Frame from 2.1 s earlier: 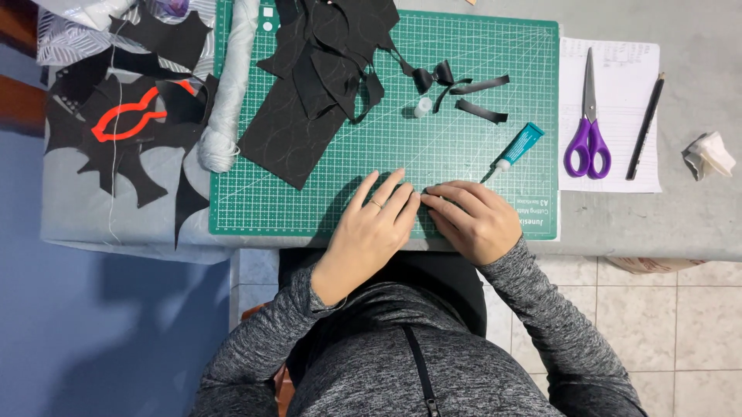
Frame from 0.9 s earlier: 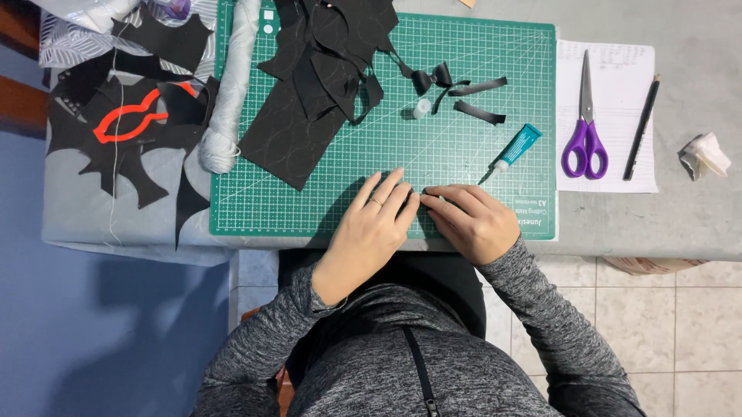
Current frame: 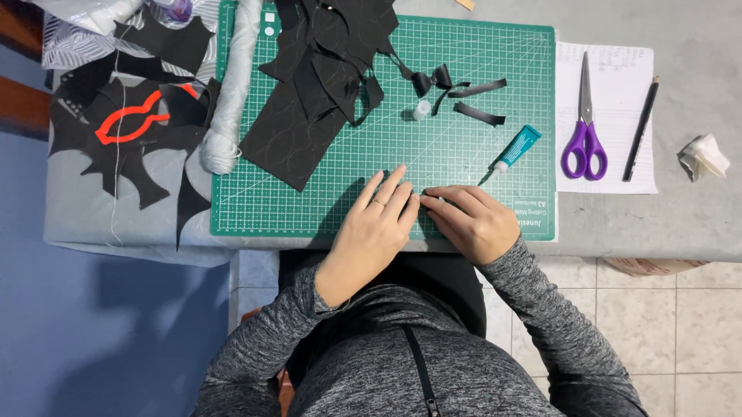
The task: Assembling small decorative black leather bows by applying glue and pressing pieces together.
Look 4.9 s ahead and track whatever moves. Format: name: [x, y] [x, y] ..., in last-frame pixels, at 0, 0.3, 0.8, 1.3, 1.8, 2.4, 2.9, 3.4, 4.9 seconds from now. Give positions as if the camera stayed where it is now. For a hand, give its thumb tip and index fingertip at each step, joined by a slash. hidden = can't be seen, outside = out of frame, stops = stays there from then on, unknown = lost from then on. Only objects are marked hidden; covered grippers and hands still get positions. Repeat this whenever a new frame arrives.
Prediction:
small black leather bow: [422, 196] [423, 195] [423, 197] [424, 197] [425, 196] [428, 197] [427, 198] [424, 199] outside
left hand: [404, 216]/[415, 194] [405, 216]/[415, 194] [406, 217]/[416, 194] [409, 213]/[416, 195] [413, 212]/[418, 195] [417, 230]/[419, 199] [402, 232]/[412, 195] [395, 199]/[385, 197] [388, 188]/[380, 164]
right hand: [434, 208]/[428, 199] [435, 208]/[428, 199] [434, 209]/[427, 200] [435, 209]/[428, 200] [436, 209]/[428, 201] [436, 211]/[431, 202] [437, 209]/[433, 201] [440, 206]/[443, 186] [517, 103]/[533, 81]

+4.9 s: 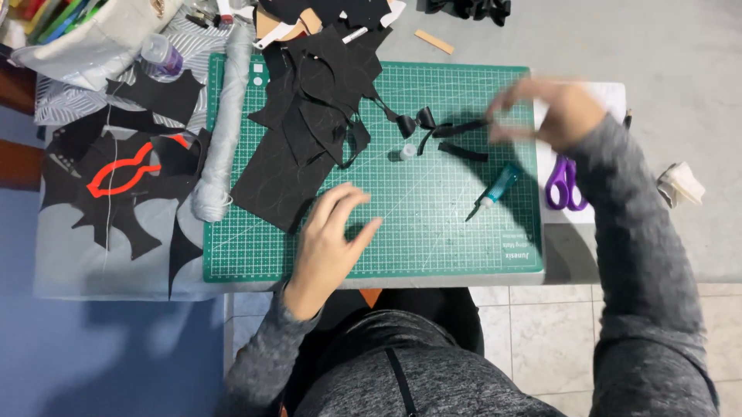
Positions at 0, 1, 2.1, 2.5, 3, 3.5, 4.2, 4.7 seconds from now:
small black leather bow: [493, 9] [493, 9] [493, 9] outside [491, 5] outside outside outside
teal glue tube: [499, 188] [482, 189] [451, 51] stops
translucent glue cap: [407, 152] [419, 200] [420, 46] stops
left hand: [378, 222]/[369, 200] [426, 199]/[427, 183] [402, 151]/[392, 164] [402, 153]/[380, 177] stops
right hand: [495, 137]/[508, 117] [466, 183]/[464, 174] [435, 46]/[443, 37] outside outside [509, 4]/outside [514, 8]/outside [509, 8]/outside

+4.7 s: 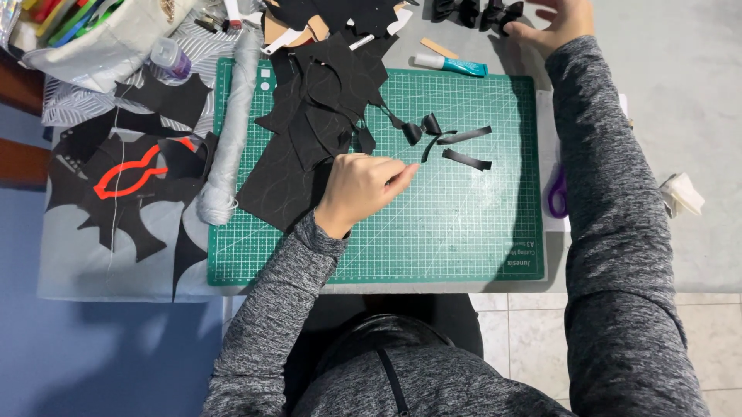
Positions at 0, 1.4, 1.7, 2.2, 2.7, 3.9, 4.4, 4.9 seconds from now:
pair of short black leather strips: [466, 160] [467, 161] [463, 167] [522, 12] [506, 9] hidden hidden hidden
black leather strip: [465, 136] [465, 136] [465, 136] [465, 136] [465, 136] [463, 139] [470, 17] [457, 14]
left hand: [410, 161]/[390, 185] [409, 156]/[389, 179] [409, 156]/[387, 182] [407, 154]/[391, 176] [406, 153]/[389, 176] [382, 134]/[371, 169] stops
right hand: [511, 29]/outside [484, 169]/[489, 151] [482, 167]/[487, 158] [524, 17]/[534, 22] [514, 8]/[532, 15] [484, 134]/[488, 125] [472, 35]/[479, 28] [469, 20]/[475, 25]

